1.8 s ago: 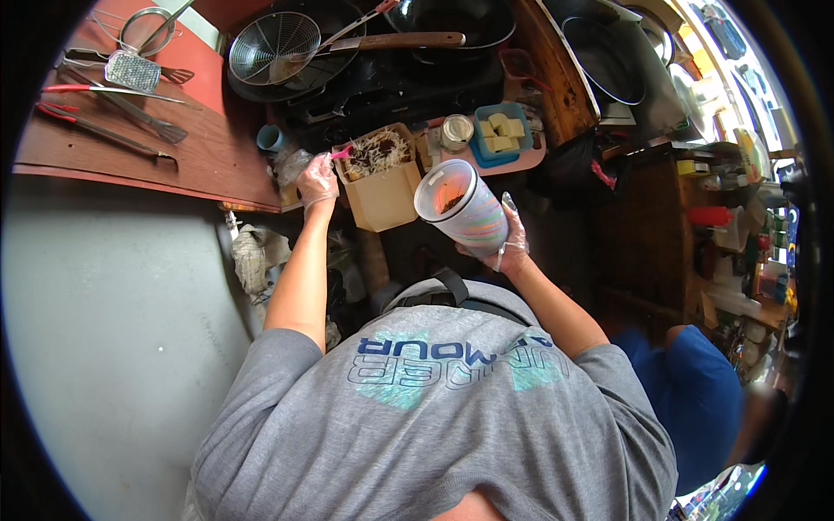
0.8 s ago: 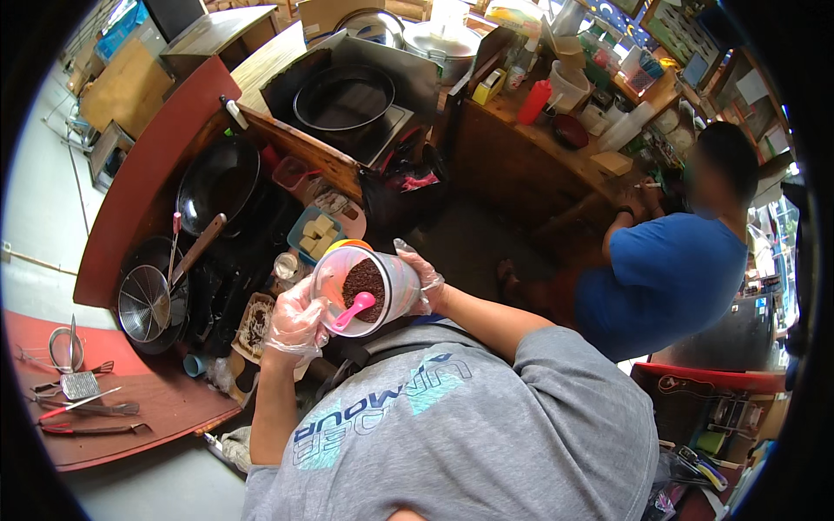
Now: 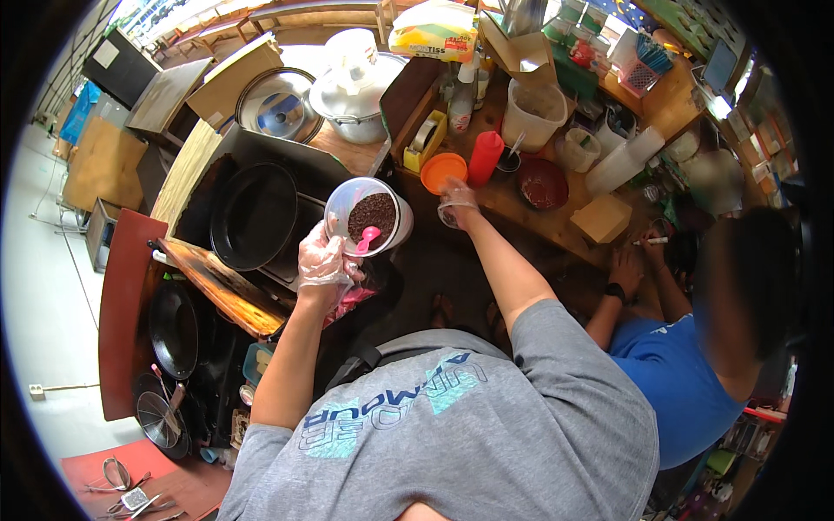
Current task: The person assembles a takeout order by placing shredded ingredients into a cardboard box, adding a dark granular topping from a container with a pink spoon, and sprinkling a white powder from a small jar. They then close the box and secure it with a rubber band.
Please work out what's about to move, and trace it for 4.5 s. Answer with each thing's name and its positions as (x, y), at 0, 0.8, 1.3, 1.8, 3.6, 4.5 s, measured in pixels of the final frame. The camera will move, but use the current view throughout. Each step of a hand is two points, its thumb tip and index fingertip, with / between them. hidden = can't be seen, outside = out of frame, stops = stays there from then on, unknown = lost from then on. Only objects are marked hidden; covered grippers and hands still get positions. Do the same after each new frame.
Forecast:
clear plastic tub of chocolate sprinkles: (369, 218) (451, 147) (457, 132) stops
pink plastic spoon: (367, 238) (451, 160) hidden hidden (461, 148) (461, 148)
long knife with white handle: (163, 259) (163, 259) (163, 259) (163, 259) hidden (230, 476)
left hand: (343, 233)/(351, 223) (439, 161)/(430, 158) (430, 205)/(429, 194) (187, 320)/(191, 310) unknown
right hand: (445, 185)/(443, 176) (454, 203)/(456, 192) (477, 237)/(458, 251) (445, 304)/(449, 302) (589, 34)/(609, 40) (602, 37)/(620, 41)

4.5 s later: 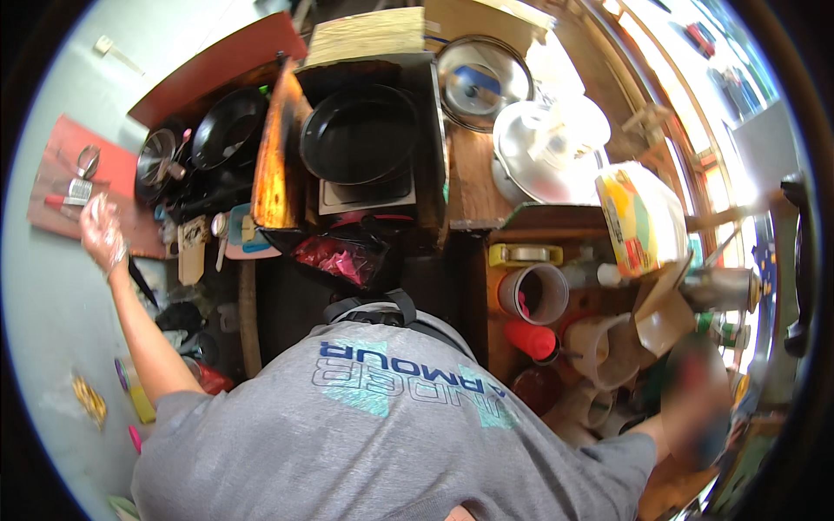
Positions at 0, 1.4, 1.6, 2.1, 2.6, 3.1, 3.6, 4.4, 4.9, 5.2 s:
condensed milk can: hidden (506, 378) (508, 380) (514, 395) (524, 377) (524, 377) (524, 377) (524, 377) (526, 368) (527, 364)
long knife with white handle: (138, 276) hidden hidden (506, 323) (552, 368) (546, 356) (548, 388) hidden hidden hidden
left hand: (103, 207)/(96, 197) (496, 311)/(494, 288) (505, 308)/(501, 289) (513, 346)/(503, 335) (587, 355)/(543, 366) (607, 360)/(559, 368) (583, 422)/(575, 413) (560, 507)/(645, 482) (576, 432)/(598, 412) (533, 396)/(537, 384)
right hand: (723, 365)/(726, 384) (484, 351)/(519, 350) (482, 352)/(519, 352) (492, 363)/(526, 379) (501, 365)/(515, 372) (504, 369)/(508, 372) (546, 371)/(553, 370) (580, 367)/(609, 368) (546, 367)/(576, 357) (515, 378)/(543, 371)

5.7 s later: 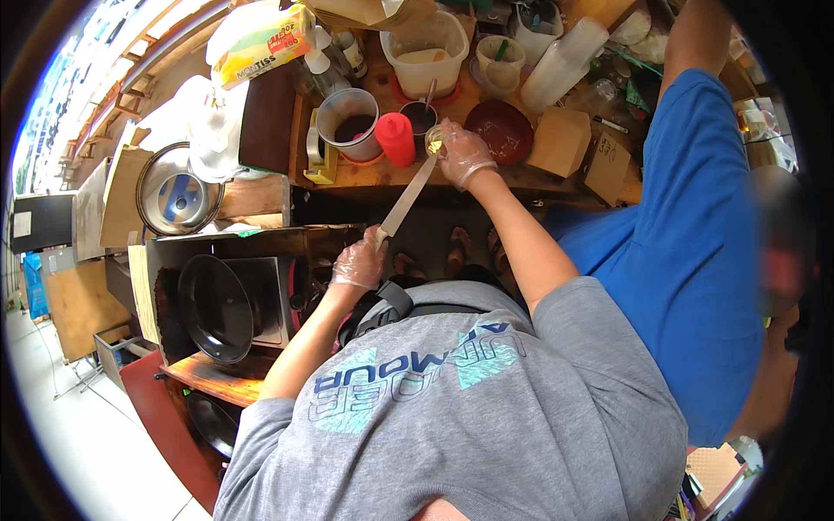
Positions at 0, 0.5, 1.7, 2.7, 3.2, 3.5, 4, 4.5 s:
long knife with white handle: (407, 202) (380, 213) hidden hidden hidden hidden hidden (417, 200)
left hand: (384, 245)/(376, 224) (358, 259)/(341, 240) (458, 121)/(451, 115) (567, 75)/(532, 28) (610, 98)/outside (545, 65)/outside (479, 104)/(451, 103) (399, 253)/(386, 213)
right hand: (442, 155)/(447, 120) (440, 154)/(437, 124) (436, 142)/(434, 114) (404, 109)/(419, 47) (407, 111)/(419, 50) (405, 116)/(406, 65) (449, 152)/(443, 133) (448, 157)/(446, 124)

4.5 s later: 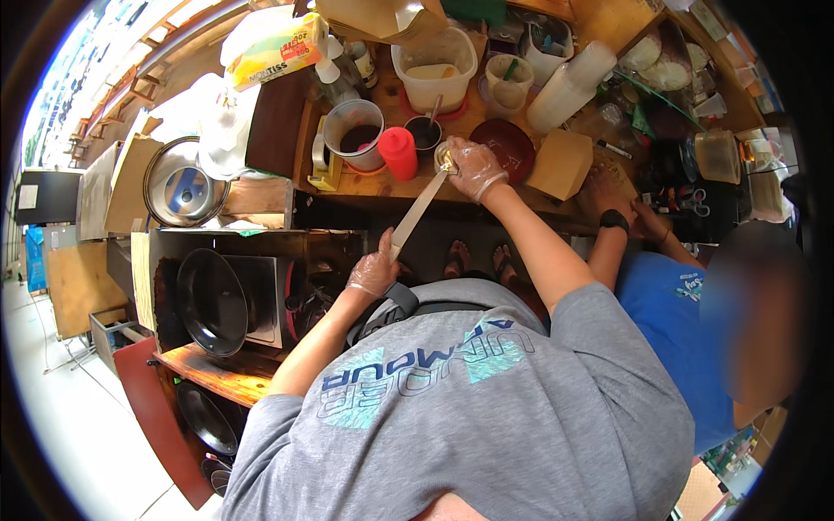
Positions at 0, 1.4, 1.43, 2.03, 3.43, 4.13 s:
long knife with white handle: (416, 214) hidden hidden (420, 170) hidden hidden
left hand: (394, 264)/(385, 224) (340, 217)/(330, 224) (344, 212)/(334, 219) (384, 169)/(388, 160) (448, 141)/(453, 124) (512, 108)/(466, 90)
right hand: (450, 173)/(450, 141) (456, 170)/(446, 141) (459, 172)/(450, 144) (436, 177)/(450, 152) (424, 147)/(434, 126) (422, 146)/(422, 115)

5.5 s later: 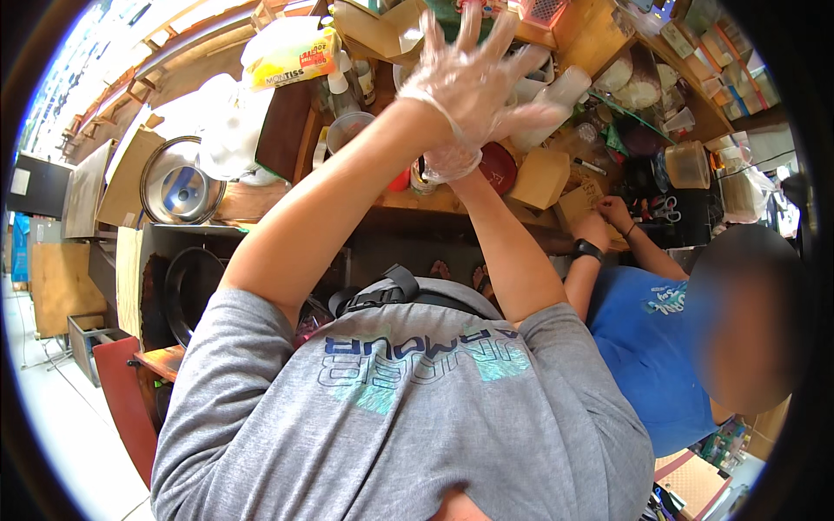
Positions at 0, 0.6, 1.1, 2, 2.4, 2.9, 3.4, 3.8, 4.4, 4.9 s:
condensed milk can: (424, 176) (424, 176) (424, 176) (426, 168) (431, 154) (456, 115) (465, 74) (469, 87) (335, 279) (361, 373)
long knife with white handle: hidden hidden hidden hidden (379, 170) (370, 151) (317, 135) (299, 189) (166, 435) (155, 398)
left hand: (566, 121)/(544, 29) (537, 98)/(522, 19) (454, 109)/(435, 109) (385, 192)/(382, 185) (343, 186)/(346, 182) (324, 197)/(330, 176) (271, 223)/(265, 191) (287, 264)/(275, 245) (223, 464)/(205, 465) (165, 399)/(164, 394)
right hand: (402, 120)/(414, 80) (409, 116)/(415, 86) (443, 157)/(441, 135) (425, 189)/(430, 159) (430, 169)/(437, 140) (454, 123)/(465, 82) (466, 85)/(479, 52) (475, 90)/(484, 50) (362, 275)/(331, 228) (379, 373)/(360, 325)

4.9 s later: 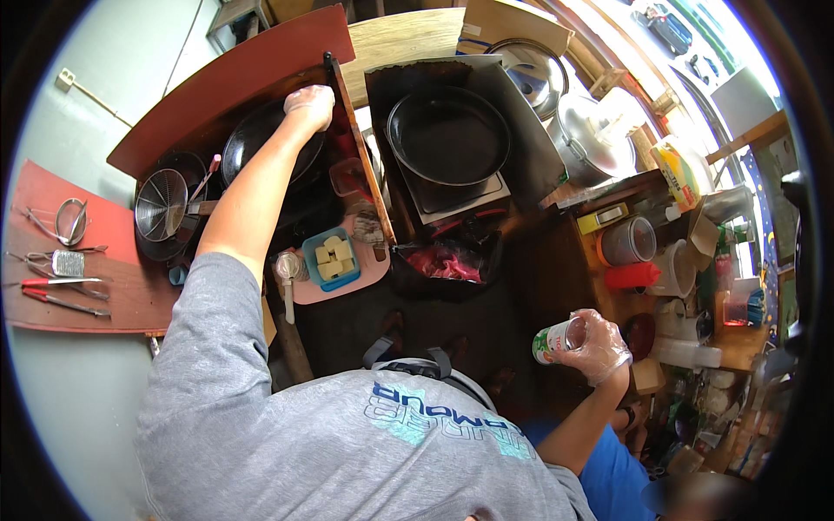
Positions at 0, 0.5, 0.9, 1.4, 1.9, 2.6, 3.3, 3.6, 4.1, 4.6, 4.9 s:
condensed milk can: (560, 341) (449, 308) (302, 313) (228, 287) (233, 280) (227, 287) (229, 293) (208, 294) (234, 275) (222, 298) (219, 298)
left hand: (318, 110)/(320, 107) (395, 258)/(386, 221) (304, 321)/(304, 300) (224, 291)/(212, 282) (230, 281)/(218, 268) (224, 287)/(212, 275) (231, 296)/(217, 283) (212, 294)/(195, 285) (231, 277)/(214, 263) (220, 300)/(204, 291) (212, 300)/(204, 297)
right hand: (556, 355)/(577, 317) (448, 325)/(462, 281) (302, 338)/(291, 276) (348, 342)/(348, 312) (423, 357)/(434, 336) (444, 357)/(456, 339) (450, 356)/(459, 340) (456, 362)/(466, 348) (451, 364)/(461, 352) (436, 371)/(448, 361) (425, 364)/(437, 353)

